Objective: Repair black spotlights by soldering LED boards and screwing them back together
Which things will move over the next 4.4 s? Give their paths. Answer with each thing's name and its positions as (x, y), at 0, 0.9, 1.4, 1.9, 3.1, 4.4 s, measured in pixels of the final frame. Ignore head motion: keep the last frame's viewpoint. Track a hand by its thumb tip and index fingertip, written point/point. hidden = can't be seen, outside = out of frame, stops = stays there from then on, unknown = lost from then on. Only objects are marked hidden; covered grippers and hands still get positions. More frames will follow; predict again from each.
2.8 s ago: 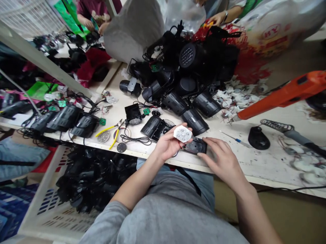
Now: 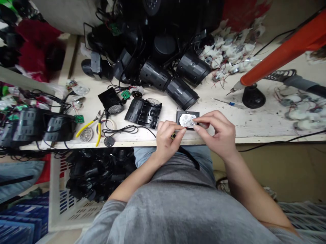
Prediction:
grey soldering iron: (303, 84) (303, 84) (319, 92) (285, 160) (233, 162) (241, 166)
right hand: (195, 123)/(192, 120) (201, 125)/(201, 126) (292, 78)/(294, 73) (249, 141)/(258, 128) (209, 147)/(206, 139) (215, 150)/(211, 142)

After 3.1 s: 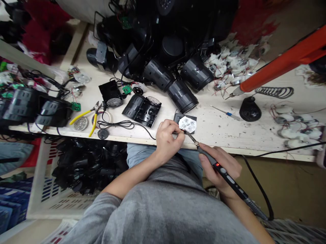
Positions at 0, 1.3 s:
grey soldering iron: (220, 169) (227, 174)
right hand: (201, 153)/(198, 144) (206, 156)/(203, 148)

